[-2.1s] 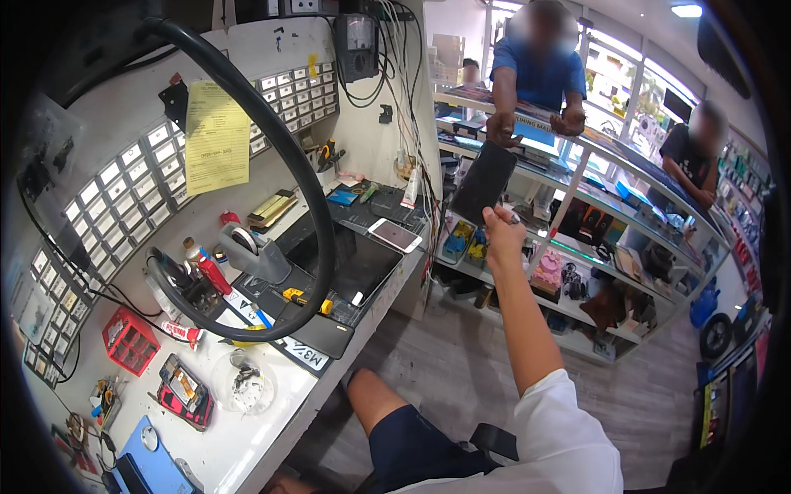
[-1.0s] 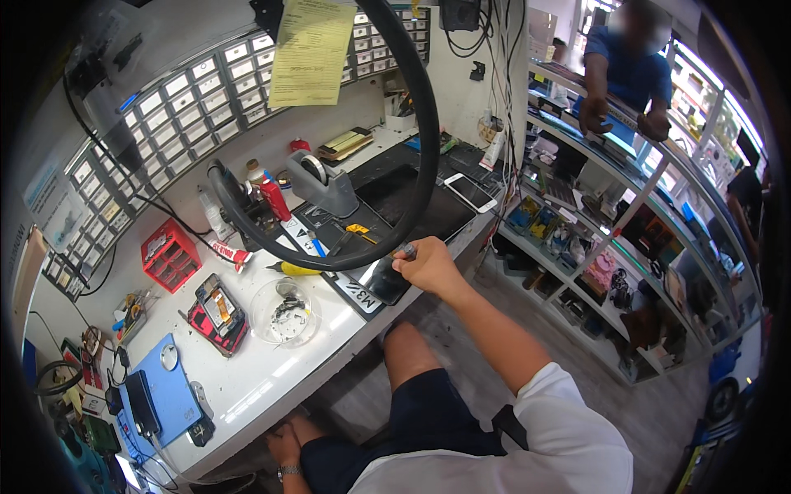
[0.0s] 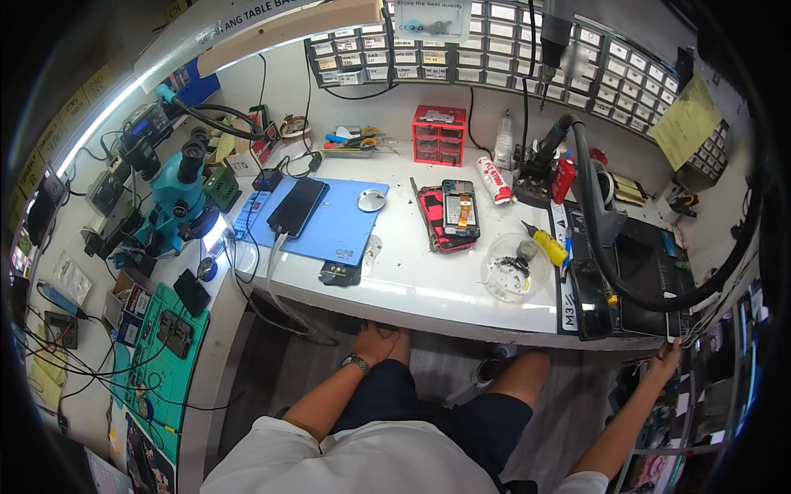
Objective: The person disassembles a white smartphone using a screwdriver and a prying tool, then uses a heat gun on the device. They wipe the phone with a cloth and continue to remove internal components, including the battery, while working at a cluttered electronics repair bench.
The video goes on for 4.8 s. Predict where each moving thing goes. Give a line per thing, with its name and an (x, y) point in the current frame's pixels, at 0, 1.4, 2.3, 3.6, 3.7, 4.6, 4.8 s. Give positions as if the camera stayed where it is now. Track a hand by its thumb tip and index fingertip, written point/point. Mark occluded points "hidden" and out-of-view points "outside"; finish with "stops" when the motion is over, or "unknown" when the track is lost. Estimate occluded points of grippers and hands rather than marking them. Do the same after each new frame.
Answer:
white smartphone: (672, 321) (554, 417) (450, 387) (454, 370) (452, 370) (465, 373) (466, 372)
silver screwdriver: hidden (623, 422) (555, 277) (557, 299) stops
left hand: (400, 333)/(368, 320) (534, 416)/(542, 411) (429, 403)/(458, 381) (458, 411)/(465, 364) (460, 405)/(464, 358) (479, 398)/(481, 358) (478, 399)/(480, 357)
right hand: (680, 335)/(672, 342) (612, 413)/(612, 415) (539, 308)/(542, 290) (522, 331)/(526, 318) (509, 345)/(513, 331) (462, 393)/(471, 375) (460, 393)/(469, 376)

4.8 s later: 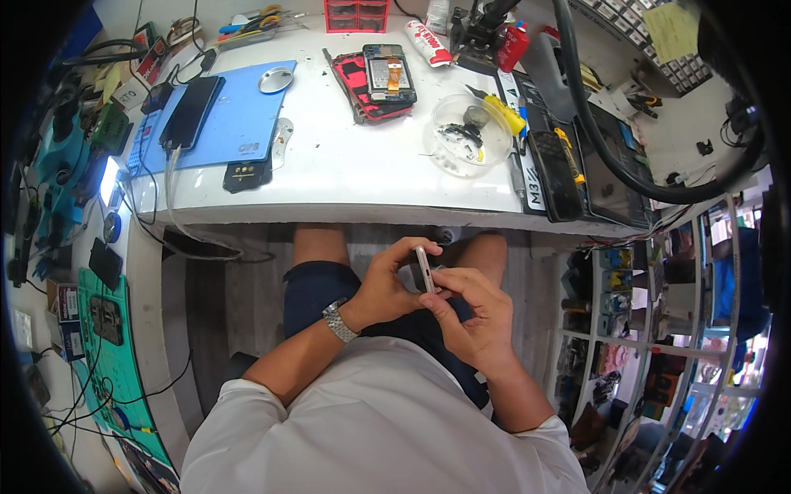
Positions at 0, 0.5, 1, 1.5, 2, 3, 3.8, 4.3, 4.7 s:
white smartphone: (421, 270) (456, 284) (533, 303) (569, 293) (535, 292) (472, 287) (486, 294) (494, 301) (506, 308)
screwdriver set box: hidden hidden (682, 274) (666, 270) (683, 317) (575, 351) (610, 339) (621, 339) (623, 338)
left hand: (441, 301)/(434, 250) (470, 313)/(477, 278) (537, 326)/(545, 305) (568, 335)/(569, 311) (555, 318)/(553, 308) (485, 310)/(480, 293) (497, 320)/(495, 299) (507, 326)/(501, 305) (519, 333)/(503, 307)
right hand: (422, 299)/(429, 277) (476, 318)/(491, 281) (522, 330)/(530, 303) (645, 265)/(630, 266) (630, 313)/(631, 306) (530, 385)/(544, 363) (562, 324)/(562, 321) (544, 338)/(544, 342) (531, 343)/(536, 352)

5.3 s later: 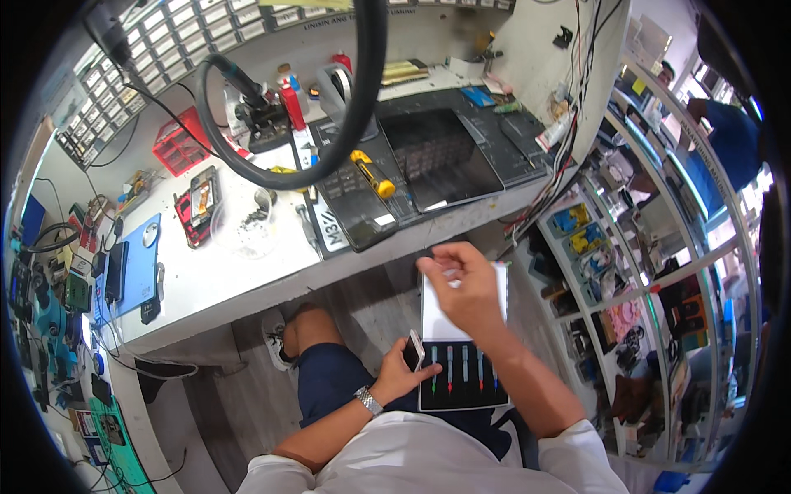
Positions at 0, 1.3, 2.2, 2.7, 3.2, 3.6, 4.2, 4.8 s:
white smartphone: (414, 351) (401, 341) (405, 338) (396, 334) (401, 339) (408, 341) (420, 343) (413, 339)
black smartphone: (358, 210) (646, 296) hidden hidden hidden hidden hidden hidden
dark grey smartphone: hidden (675, 253) (705, 442) hidden hidden hidden hidden hidden
screwdriver set box: (463, 350) (457, 339) (458, 337) (452, 332) (456, 335) (453, 337) (466, 348) (461, 347)
blue screwdriver with orange tip: (480, 368) (469, 364) (467, 360) (462, 356) (465, 361) (465, 361) (484, 369) (480, 368)
left hand: (438, 367)/(418, 345) (427, 362)/(414, 337) (431, 362)/(417, 335) (423, 360)/(407, 318) (425, 360)/(413, 341) (427, 361)/(414, 337) (440, 362)/(422, 345) (435, 362)/(423, 341)
right hand: (417, 269)/(433, 254) (653, 362)/(603, 301) (696, 466)/(686, 473) unknown

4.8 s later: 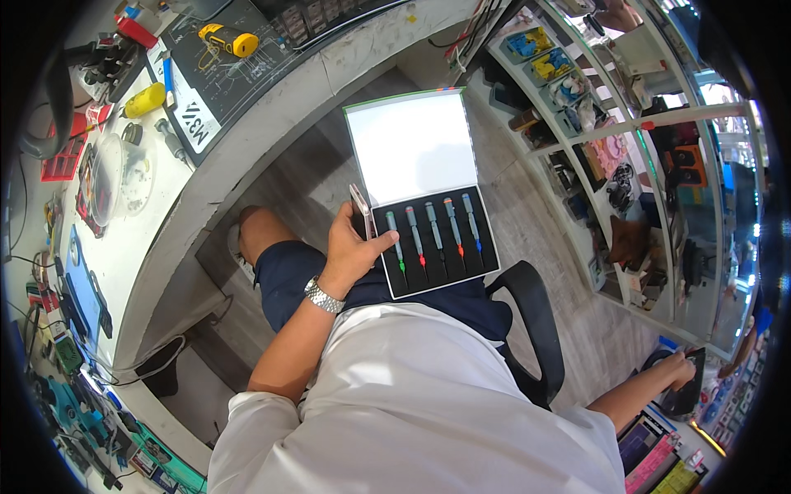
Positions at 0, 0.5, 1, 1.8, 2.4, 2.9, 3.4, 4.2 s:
white smartphone: (361, 212) (368, 216) (392, 211) (381, 209) (369, 210) (358, 199) (405, 195) (428, 203)
screwdriver set box: (423, 206) (424, 204) (422, 195) (421, 197) (420, 198) (409, 190) (453, 191) (462, 185)
blue screwdriver with orange tip: (454, 227) (454, 228) (459, 212) (451, 220) hidden hidden hidden (486, 211)
left hand: (395, 233)/(375, 210) (402, 229)/(374, 213) (425, 232)/(382, 214) (409, 235)/(374, 211) (400, 235)/(377, 194) (386, 227)/(372, 191) (433, 228)/(418, 184) (456, 229)/(426, 199)
right hand: (665, 376)/(677, 381) (670, 370)/(678, 383) (672, 358)/(679, 379) (672, 355)/(677, 376) (669, 380)/(674, 376) (687, 368)/(677, 378) (728, 379)/(729, 379) (712, 280)/(713, 280)

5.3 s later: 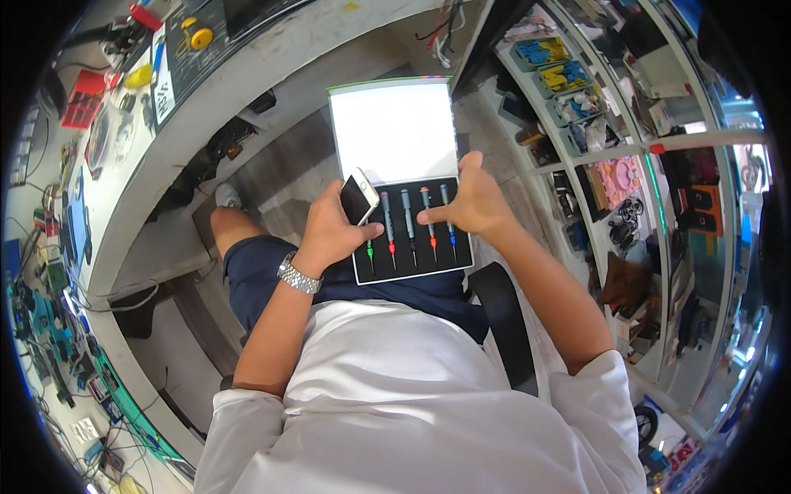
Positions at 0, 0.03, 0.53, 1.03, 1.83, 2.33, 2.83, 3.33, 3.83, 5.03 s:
white smartphone: (358, 198) (358, 197) (359, 195) (360, 195) (371, 197) (366, 198) (327, 223) (100, 196) (111, 163) (60, 184)
screwdriver set box: (402, 189) (399, 187) (396, 184) (397, 181) (392, 178) (397, 183) (402, 222) (342, 39) outside hidden
blue screwdriver with orange tip: (428, 214) (427, 213) (429, 213) (430, 214) (445, 184) (467, 127) (461, 197) (440, 5) hidden (67, 173)
clear round plastic dish: (111, 135) (111, 135) (111, 135) (111, 135) (111, 135) (111, 135) (111, 135) (111, 135) (96, 142) (55, 172)
left hand: (374, 229)/(356, 193) (375, 229)/(355, 194) (377, 224)/(357, 191) (376, 225)/(358, 192) (387, 223)/(361, 197) (389, 221)/(359, 181) (347, 240)/(337, 222) (115, 177)/(83, 181) (118, 173)/(97, 167) (67, 181)/(60, 184)
right hand: (425, 216)/(466, 165) (424, 216)/(464, 165) (430, 211)/(467, 162) (434, 209)/(467, 162) (444, 195)/(457, 197) (487, 97)/(463, 115) (439, 216)/(463, 191) (402, 5)/outside outside (62, 177)/(72, 160)

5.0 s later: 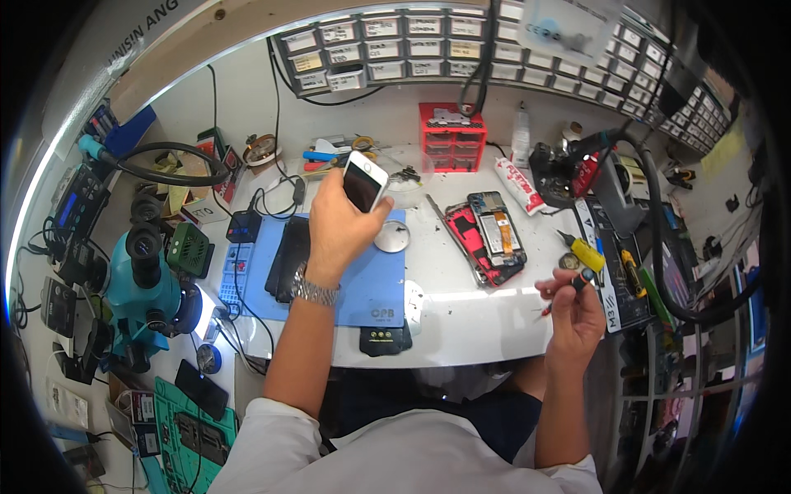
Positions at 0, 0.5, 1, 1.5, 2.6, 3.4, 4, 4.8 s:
white smartphone: (362, 184) (364, 227) stops
blue screwdriver with orange tip: (569, 290) (446, 172) (440, 180) (440, 182) (441, 184) (432, 181) (431, 183) (428, 195)
left hand: (388, 201)/(354, 179) (373, 236)/(360, 212) (375, 240)/(367, 218) (371, 243)/(366, 217) (368, 241)/(361, 216) (363, 247)/(361, 221) unknown
right hand: (561, 285)/(556, 269) (426, 170)/(471, 136) (421, 182)/(463, 147) (421, 183)/(461, 149) (417, 184)/(458, 155) (399, 201)/(452, 146) (392, 210)/(452, 149) (406, 219)/(434, 161)

